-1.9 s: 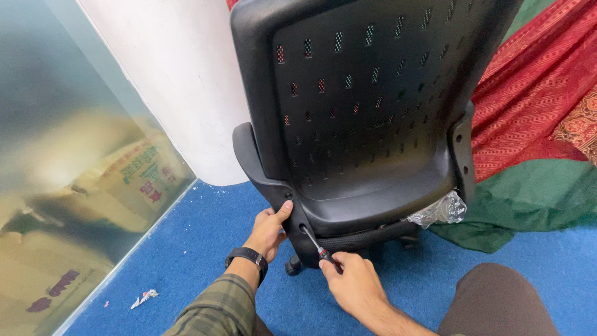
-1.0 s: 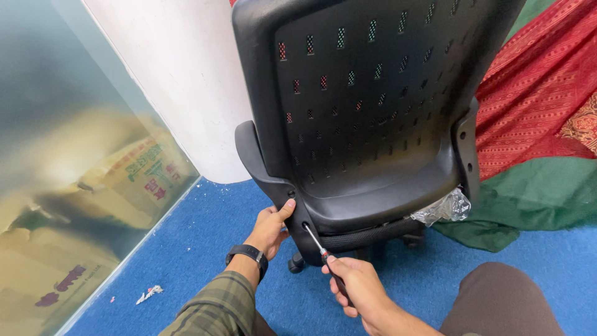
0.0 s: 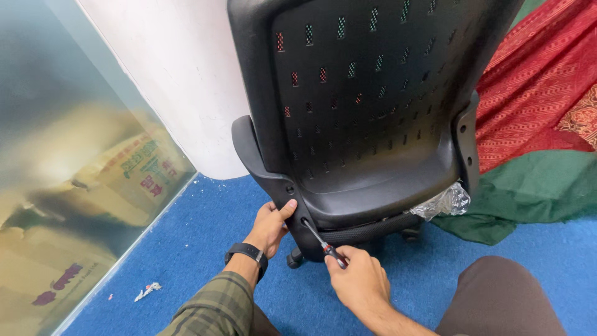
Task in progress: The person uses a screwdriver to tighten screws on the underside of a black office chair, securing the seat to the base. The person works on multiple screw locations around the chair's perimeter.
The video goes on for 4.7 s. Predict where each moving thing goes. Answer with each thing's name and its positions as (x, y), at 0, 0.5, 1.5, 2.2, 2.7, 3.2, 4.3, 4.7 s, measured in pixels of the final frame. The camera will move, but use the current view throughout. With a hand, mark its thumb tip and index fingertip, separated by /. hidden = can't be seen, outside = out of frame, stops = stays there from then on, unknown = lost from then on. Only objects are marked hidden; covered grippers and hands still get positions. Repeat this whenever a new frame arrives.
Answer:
red and black screwdriver: (329, 249) (329, 254) (314, 215) (317, 218) (317, 208) (320, 218) (318, 198) (326, 205)
black office chair: (366, 123) (364, 121) (370, 117) (369, 117) (368, 114) stops
left hand: (295, 200)/(296, 203) (293, 198)/(296, 202) (284, 179)/(271, 146) (285, 179)/(271, 147) (285, 177)/(270, 146) (287, 176)/(274, 143) (290, 177)/(276, 146) (289, 178)/(275, 148)
right hand: (330, 260)/(337, 258) (330, 263)/(331, 273) (317, 214)/(310, 227) (322, 209)/(311, 230) (316, 215)/(326, 207) (318, 212)/(314, 226) (323, 198)/(327, 217) (334, 199)/(316, 213)

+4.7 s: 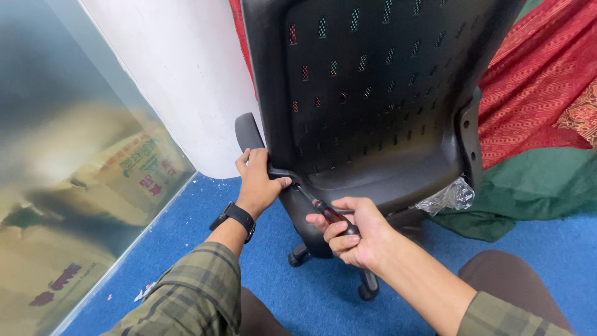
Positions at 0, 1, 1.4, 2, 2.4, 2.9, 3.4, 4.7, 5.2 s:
red and black screwdriver: (326, 210) (325, 217) (313, 210) (322, 209) (319, 209) (317, 215) (320, 213) (318, 216) (314, 209)
left hand: (288, 183)/(273, 152) (288, 184)/(274, 153) (287, 183)/(273, 155) (288, 182)/(275, 152) (288, 183)/(274, 152) (287, 185)/(274, 149) (286, 172)/(284, 174) (306, 196)/(314, 208) (279, 179)/(274, 147)
right hand: (334, 204)/(316, 218) (333, 211)/(328, 222) (315, 220)/(322, 222) (325, 223)/(325, 202) (326, 220)/(320, 226) (320, 233)/(334, 198) (319, 223)/(336, 204) (327, 207)/(315, 222) (317, 217)/(319, 217)

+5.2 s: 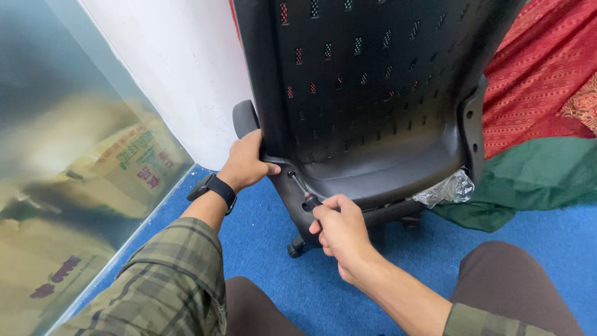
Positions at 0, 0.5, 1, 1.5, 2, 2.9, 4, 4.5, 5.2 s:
right hand: (316, 210)/(318, 210) (321, 218)/(322, 201) (322, 203)/(331, 207) (316, 215)/(320, 204) (334, 200)/(346, 181) (318, 227)/(320, 211) (321, 207)/(321, 212) (325, 200)/(315, 220) (327, 213)/(329, 206)

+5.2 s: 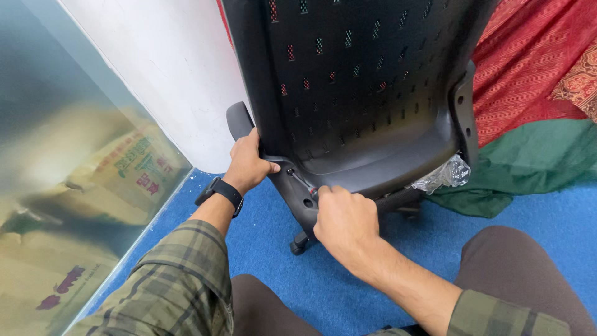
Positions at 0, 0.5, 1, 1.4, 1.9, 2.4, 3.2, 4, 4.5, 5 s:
red and black screwdriver: (313, 192) (315, 193) (309, 190) (316, 190) (319, 195) (317, 195) (309, 197) (316, 196) (329, 235) (333, 239)
left hand: (277, 167)/(269, 132) (277, 166)/(269, 130) (276, 165)/(267, 131) (276, 166)/(268, 131) (277, 166)/(269, 132) (277, 167)/(269, 133) (276, 165)/(267, 135) (276, 166)/(267, 133) (277, 172)/(236, 143) (286, 181)/(289, 184)
right hand: (326, 210)/(328, 202) (318, 202)/(320, 188) (316, 212)/(318, 191) (323, 194)/(330, 207) (322, 208)/(324, 191) (317, 208)/(326, 183) (313, 223)/(304, 204) (326, 216)/(321, 192) (336, 242)/(343, 244) (338, 252)/(339, 253)

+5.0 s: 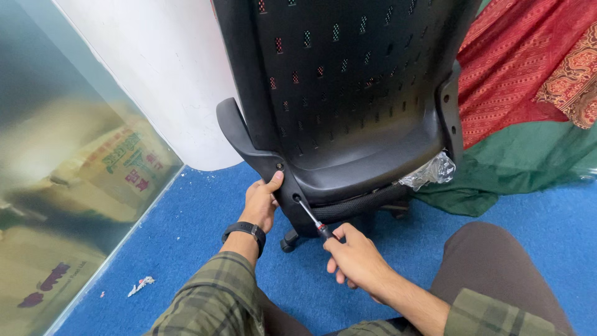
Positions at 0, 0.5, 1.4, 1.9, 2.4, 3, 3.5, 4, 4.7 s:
left hand: (279, 175)/(282, 178) (282, 173)/(287, 175) (283, 175)/(285, 176) (285, 178)/(287, 178) (285, 177)/(287, 175) (290, 177)/(258, 171) (283, 166)/(270, 124) (285, 169)/(268, 135) (285, 173)/(265, 142)
right hand: (329, 245)/(331, 246) (323, 240)/(331, 239) (316, 228)/(322, 248) (317, 229)/(333, 240) (316, 243)/(326, 243) (331, 230)/(328, 250) (324, 234)/(338, 239) (333, 241)/(345, 232) (342, 244)/(347, 229)

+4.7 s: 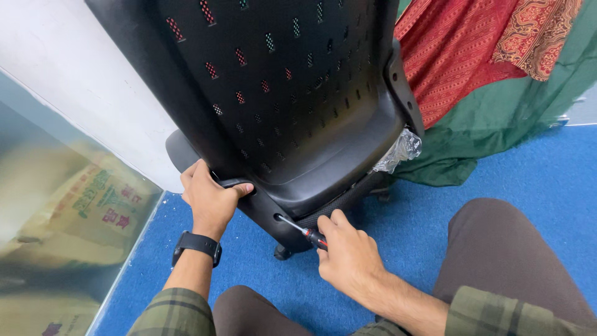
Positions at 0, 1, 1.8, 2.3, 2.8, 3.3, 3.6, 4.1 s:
red and black screwdriver: (312, 236) (319, 232) (298, 223) (304, 235) (303, 226) (301, 225) (303, 221) (306, 226)
black office chair: (300, 105) (287, 109) (280, 114) stops
left hand: (251, 190)/(223, 163) (247, 185)/(186, 188) (250, 189)/(247, 198) stops
right hand: (322, 251)/(325, 234) (324, 231)/(325, 236) (304, 235)/(312, 232) (301, 230)/(308, 249) (311, 238)/(320, 224) (310, 231)/(315, 235) (309, 235)/(312, 212) (312, 228)/(309, 231)

